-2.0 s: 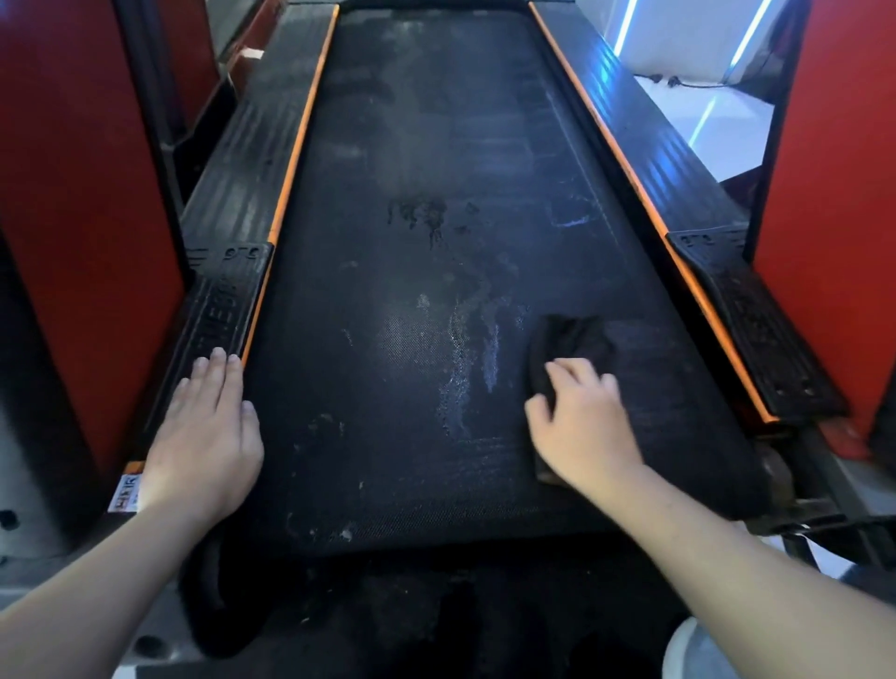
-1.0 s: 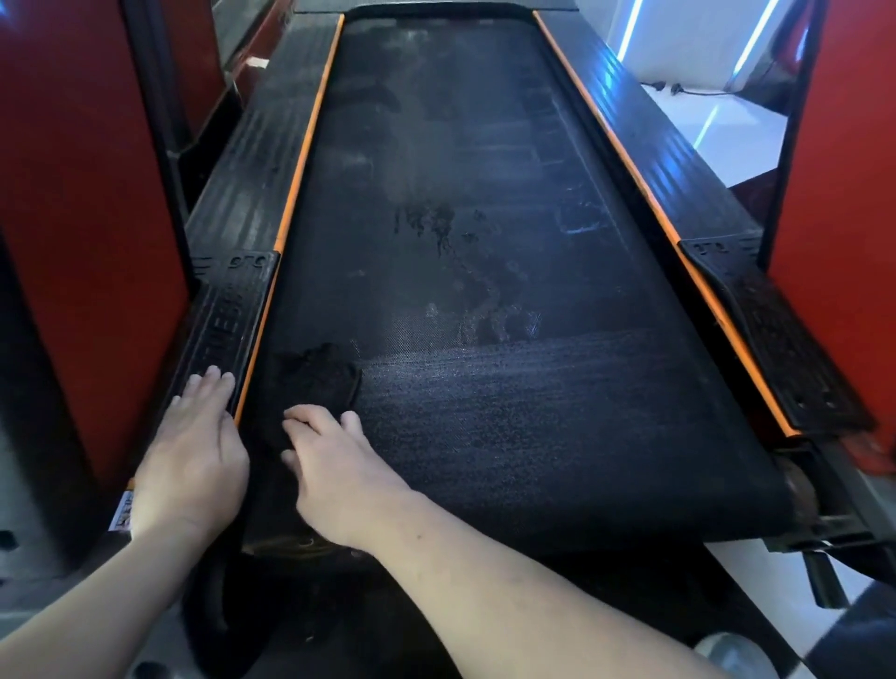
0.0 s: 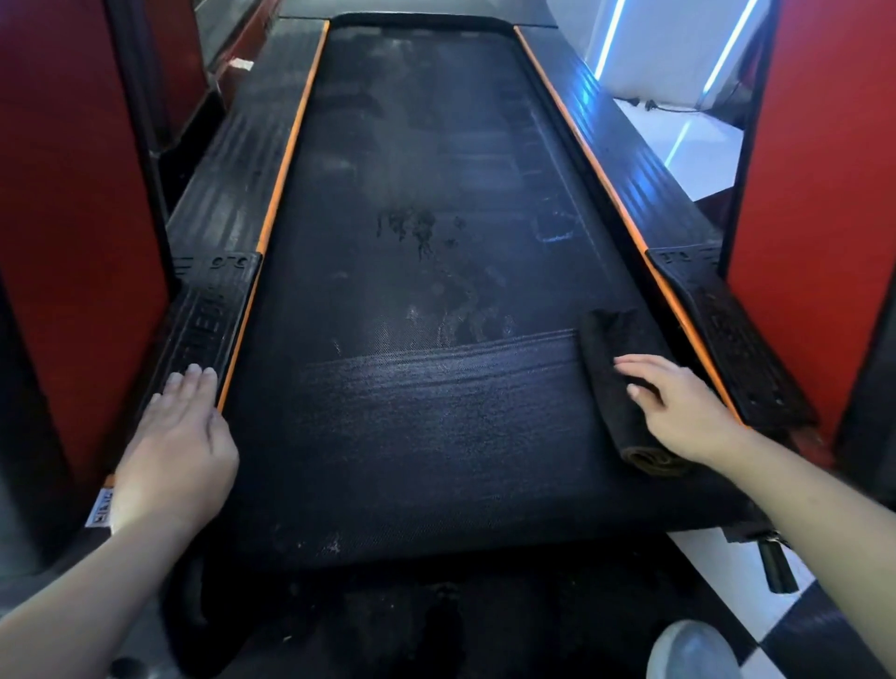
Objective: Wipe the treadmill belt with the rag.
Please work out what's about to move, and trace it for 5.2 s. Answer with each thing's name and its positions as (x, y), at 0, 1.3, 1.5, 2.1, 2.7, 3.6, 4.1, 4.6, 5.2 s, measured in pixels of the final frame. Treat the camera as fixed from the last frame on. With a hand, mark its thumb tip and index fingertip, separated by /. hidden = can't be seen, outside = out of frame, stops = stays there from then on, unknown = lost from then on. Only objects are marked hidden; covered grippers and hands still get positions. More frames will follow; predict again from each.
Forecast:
dark folded rag: (633, 389) (357, 405) (318, 406) (308, 413) (539, 391) (638, 360) (614, 360) (617, 375) (634, 414)
left hand: (213, 417)/(200, 376) (207, 416)/(202, 374) (197, 412)/(203, 373) (201, 419)/(214, 374) (217, 414)/(209, 372) (315, 379)/(291, 347) (345, 391)/(320, 358) (339, 412)/(317, 376) (331, 468)/(309, 423)
right hand: (634, 395)/(614, 377) (317, 412)/(333, 384) (278, 417)/(292, 388) (287, 428)/(292, 388) (525, 397)/(527, 367) (616, 352)/(623, 336) (588, 358)/(599, 324) (596, 378)/(608, 341) (609, 420)/(620, 379)

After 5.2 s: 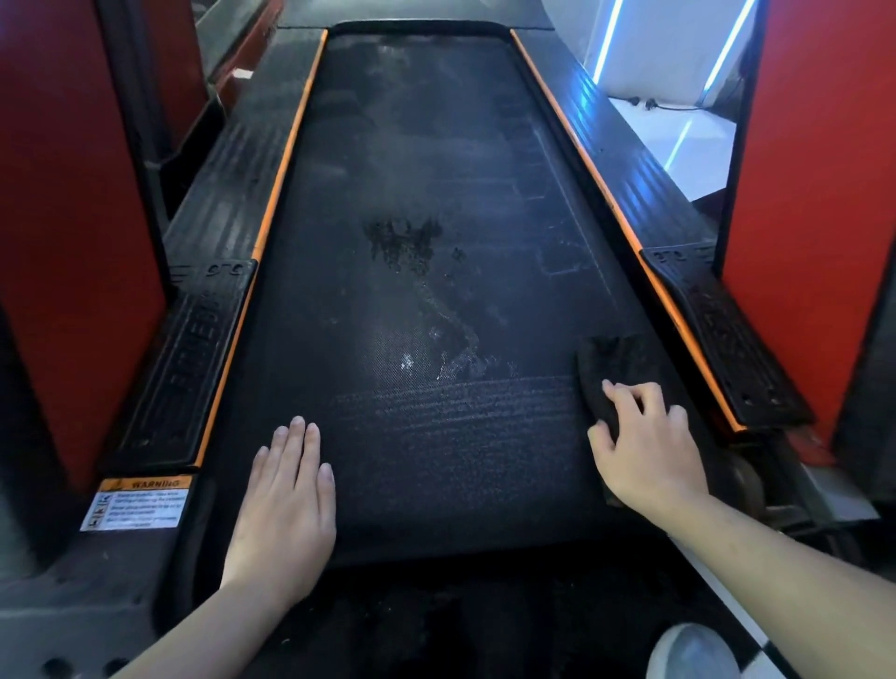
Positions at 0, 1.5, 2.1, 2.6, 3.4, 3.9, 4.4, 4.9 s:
dark folded rag: (626, 414) (598, 389) (621, 443) (676, 397) (505, 436) (299, 450) (292, 450) (496, 427)
left hand: (322, 471)/(301, 427) (331, 423)/(315, 385) (325, 497)/(306, 454) (272, 414)/(255, 389) (217, 422)/(194, 386) (176, 421)/(201, 385) (188, 418)/(200, 382) (227, 434)/(203, 381)
right hand: (601, 421)/(612, 380) (577, 393)/(584, 357) (597, 448)/(602, 417) (664, 408)/(662, 384) (476, 445)/(488, 420) (252, 462)/(269, 434) (295, 484)/(275, 425) (497, 431)/(487, 402)

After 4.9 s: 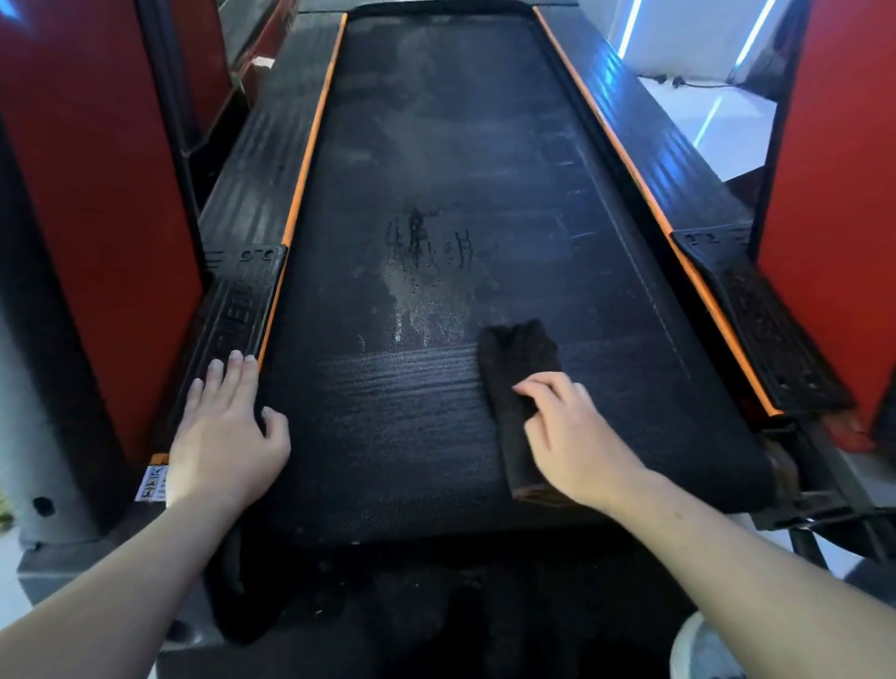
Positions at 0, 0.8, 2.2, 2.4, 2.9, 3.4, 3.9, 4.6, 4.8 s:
dark folded rag: (526, 409) (682, 386) (307, 394) (343, 393) (547, 382) (687, 377) (657, 354) (638, 355) (642, 366)
left hand: (266, 413)/(242, 363) (262, 414)/(244, 362) (228, 411)/(227, 355) (231, 413)/(227, 356) (232, 417)/(230, 356) (248, 416)/(240, 365) (341, 359)/(325, 330) (374, 396)/(347, 359) (373, 407)/(346, 367)
right hand: (528, 412)/(516, 384) (675, 383)/(673, 373) (284, 396)/(292, 383) (328, 391)/(331, 372) (534, 373)/(533, 357) (674, 373)/(675, 360) (631, 354)/(643, 336) (611, 361)/(628, 331) (617, 371)/(633, 341)

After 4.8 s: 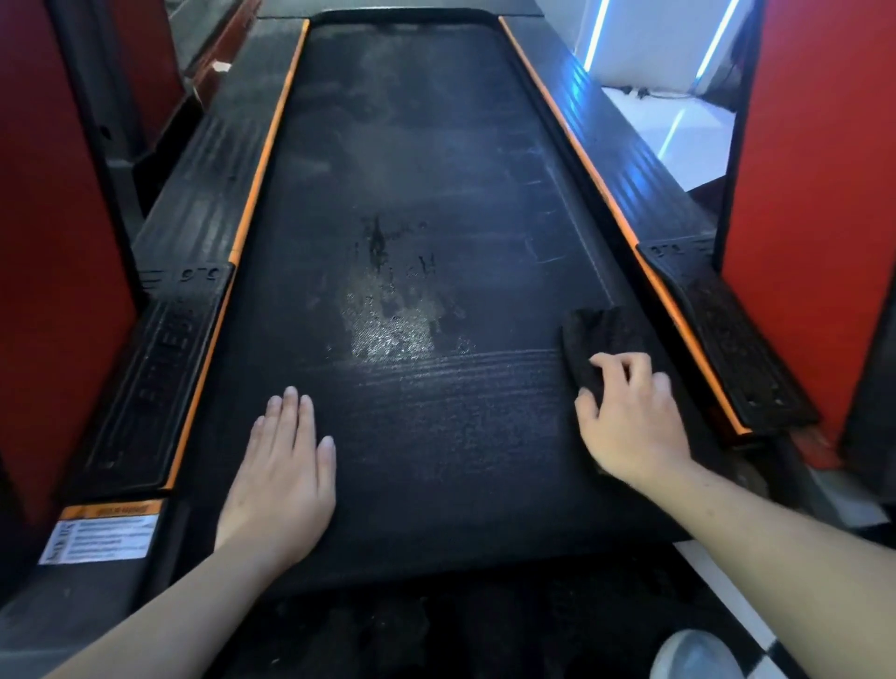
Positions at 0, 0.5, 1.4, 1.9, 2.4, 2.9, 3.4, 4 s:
dark folded rag: (609, 386) (620, 413) (554, 364) (565, 389) (578, 430) (583, 389) (571, 387) (590, 432)
left hand: (322, 441)/(294, 397) (315, 482)/(291, 435) (326, 419)/(297, 377) (328, 446)/(296, 402) (321, 498)/(292, 453) (315, 421)/(299, 400) (317, 447)/(288, 401) (312, 507)/(281, 458)
right hand: (584, 393)/(600, 360) (596, 426)/(611, 390) (536, 365)/(547, 334) (546, 395)/(557, 364) (559, 448)/(570, 413) (567, 381)/(570, 359) (552, 391)/(562, 362) (570, 443)/(581, 414)

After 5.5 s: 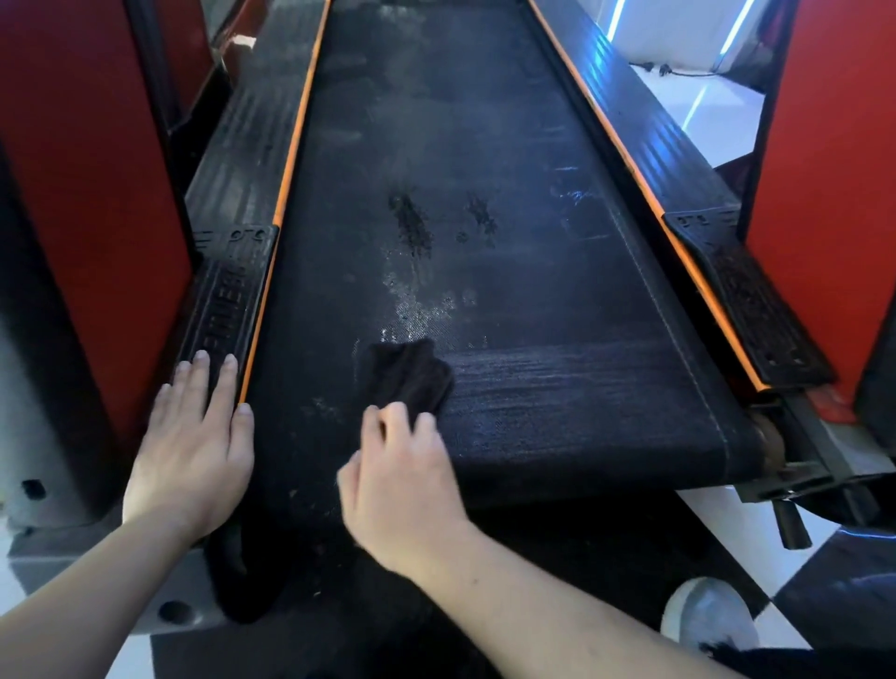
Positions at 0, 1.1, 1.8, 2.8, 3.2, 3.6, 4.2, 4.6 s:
dark folded rag: (402, 420) (536, 408) (689, 384) (344, 385) (328, 387) (418, 376) (686, 368) (691, 367)
right hand: (356, 452)/(381, 408) (534, 430)/(536, 402) (677, 389)/(681, 364) (309, 390)/(321, 368) (299, 405)/(309, 371) (398, 395)/(410, 354) (673, 386)/(685, 355) (670, 372)/(676, 349)

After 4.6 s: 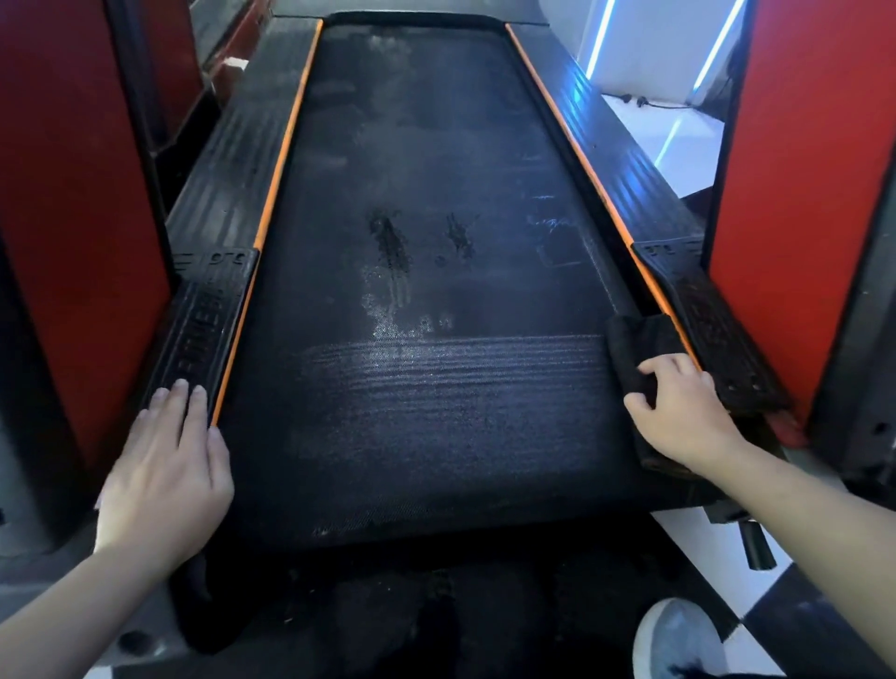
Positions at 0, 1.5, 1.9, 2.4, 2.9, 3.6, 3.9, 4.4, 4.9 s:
dark folded rag: (655, 392) (617, 361) (623, 373) (631, 393) (607, 350) (602, 366) (610, 380) (623, 409) (683, 401)
left hand: (212, 436)/(188, 400) (318, 416)/(289, 383) (315, 435)/(291, 400) (309, 467)/(289, 433) (326, 381)/(303, 351) (332, 417)/(306, 379) (329, 434)/(304, 396) (329, 471)/(300, 426) (283, 445)/(259, 410)
right hand: (636, 396)/(642, 374) (598, 366)/(610, 336) (604, 383)/(616, 353) (611, 405)/(625, 375) (595, 352)/(601, 325) (590, 374)/(596, 340) (598, 393)/(602, 358) (611, 431)/(616, 390) (669, 411)/(669, 381)

